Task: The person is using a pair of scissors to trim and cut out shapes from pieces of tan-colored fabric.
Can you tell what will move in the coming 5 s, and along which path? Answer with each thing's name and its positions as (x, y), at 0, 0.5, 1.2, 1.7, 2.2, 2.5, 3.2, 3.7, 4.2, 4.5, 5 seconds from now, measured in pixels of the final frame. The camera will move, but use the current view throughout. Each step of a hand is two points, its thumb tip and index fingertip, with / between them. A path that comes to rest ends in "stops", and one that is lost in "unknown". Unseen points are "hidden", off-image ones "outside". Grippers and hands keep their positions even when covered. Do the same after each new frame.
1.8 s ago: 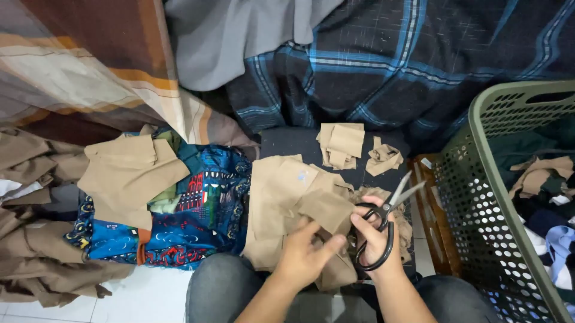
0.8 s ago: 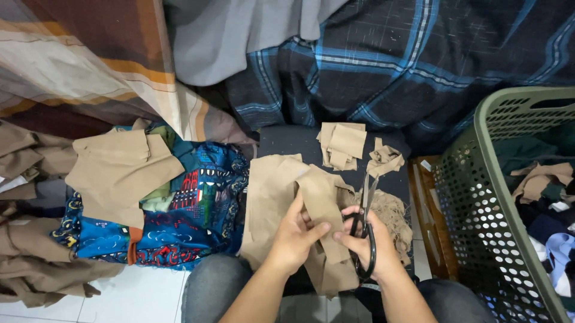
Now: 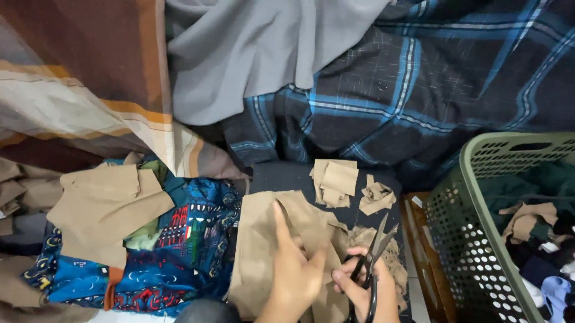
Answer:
black-handled scissors: (369, 264) (361, 268) (337, 278) (337, 276) (336, 274) stops
long tan fabric piece: (316, 247) (316, 248) (308, 246) (308, 244) (308, 242) (309, 242) (306, 242) stops
left hand: (320, 246)/(269, 205) (324, 254)/(324, 211) (311, 250)/(312, 202) (314, 254)/(313, 202) (313, 254)/(312, 202) (313, 252)/(312, 202) (310, 252)/(309, 201) (308, 252)/(305, 199) stops
right hand: (336, 269)/(346, 252) (336, 274)/(339, 253) (325, 291)/(317, 273) (323, 300)/(317, 275) (323, 300)/(316, 275) (333, 270)/(316, 285) (331, 270)/(313, 281) (327, 282)/(314, 279) (326, 295)/(315, 277) (330, 267)/(312, 283) (331, 269)/(314, 281)

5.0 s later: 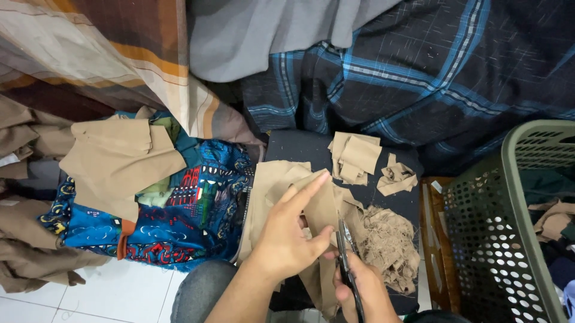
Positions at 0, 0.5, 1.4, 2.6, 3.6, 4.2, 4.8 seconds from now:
black-handled scissors: (343, 252) (343, 252) (348, 254) (354, 258) (351, 256) stops
long tan fabric piece: (322, 218) (322, 217) (323, 217) (336, 231) stops
left hand: (327, 228)/(327, 173) (326, 228)/(327, 172) (325, 227)/(324, 170) (342, 244)/(350, 185) (340, 242)/(347, 179) stops
right hand: (343, 247)/(324, 256) (337, 258)/(326, 257) (341, 276)/(329, 252) (354, 276)/(339, 274) (341, 272)/(342, 273) (354, 276)/(340, 273) (344, 273)/(339, 271)

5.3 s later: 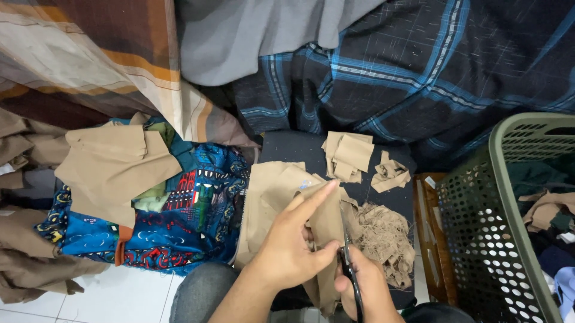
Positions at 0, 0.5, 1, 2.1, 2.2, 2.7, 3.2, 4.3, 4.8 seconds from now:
black-handled scissors: (346, 254) (347, 251) (388, 245) (349, 262) stops
left hand: (333, 243)/(337, 179) (333, 240)/(330, 175) (347, 252)/(351, 193) (331, 230)/(328, 184) (333, 233)/(330, 184) (335, 235)/(337, 187) stops
right hand: (334, 274)/(338, 271) (350, 279)/(325, 254) (353, 245)/(361, 224) (330, 285)/(334, 239) (344, 299)/(349, 248) (330, 279)/(331, 249) (338, 281)/(330, 239) (347, 246)/(333, 266) (346, 286)/(346, 246)

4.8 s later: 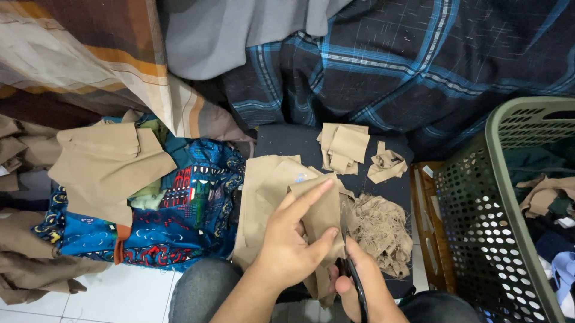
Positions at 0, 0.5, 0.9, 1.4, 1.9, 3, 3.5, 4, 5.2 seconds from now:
black-handled scissors: (348, 257) (346, 256) (346, 254) (346, 252) (345, 250) (347, 245) (374, 246) (358, 259) (345, 250)
long tan fabric piece: (324, 222) (322, 221) (322, 221) (321, 220) (321, 220) (318, 219) (321, 222) (317, 230) (319, 223)
left hand: (332, 229)/(331, 181) (331, 231)/(328, 179) (332, 231)/(327, 177) (333, 230)/(327, 178) (332, 230)/(325, 176) (327, 226)/(320, 174) (333, 230)/(326, 179) (312, 209)/(311, 177) (326, 224)/(323, 178)
right hand: (344, 278)/(344, 238) (333, 270)/(325, 251) (328, 256)/(328, 256) (324, 259)/(331, 259) (329, 268)/(330, 259) (340, 275)/(325, 247) (336, 251)/(351, 223) (325, 269)/(329, 243) (350, 279)/(352, 238)

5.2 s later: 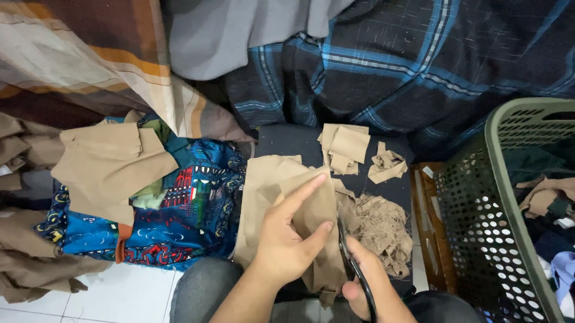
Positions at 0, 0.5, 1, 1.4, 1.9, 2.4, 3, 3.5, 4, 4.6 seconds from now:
right hand: (350, 279)/(352, 238) (348, 274)/(339, 229) (348, 278)/(354, 236) (341, 277)/(342, 235) (337, 278)/(334, 229) (341, 278)/(347, 234) (324, 268)/(342, 262) (323, 271)/(331, 250) (326, 268)/(332, 253) (321, 268)/(342, 264)

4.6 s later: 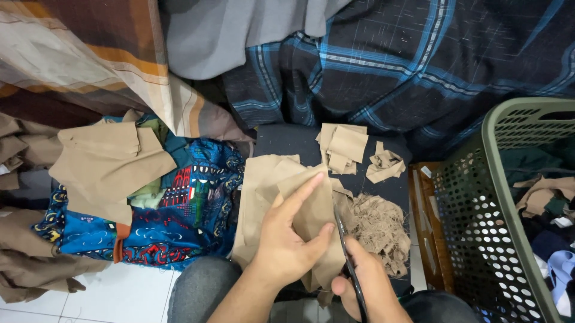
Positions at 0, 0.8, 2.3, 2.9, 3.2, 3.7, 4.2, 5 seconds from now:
black-handled scissors: (346, 251) (346, 249) (352, 251) (350, 248) (349, 246) (380, 241) (367, 254) (343, 251)
long tan fabric piece: (317, 220) (317, 219) (326, 227) (326, 226) (324, 225) (324, 225) (319, 228) (318, 224)
left hand: (327, 225)/(323, 175) (328, 224)/(322, 175) (338, 238)/(338, 185) (338, 237)/(338, 184) (337, 237)/(337, 184) (338, 234)/(336, 184) (318, 211)/(317, 181) (319, 216)/(313, 174)
right hand: (320, 267)/(341, 264) (325, 271)/(338, 262) (346, 274)/(334, 241) (339, 274)/(341, 257) (324, 265)/(341, 258) (344, 246)/(355, 228) (331, 260)/(341, 242) (329, 276)/(324, 230)

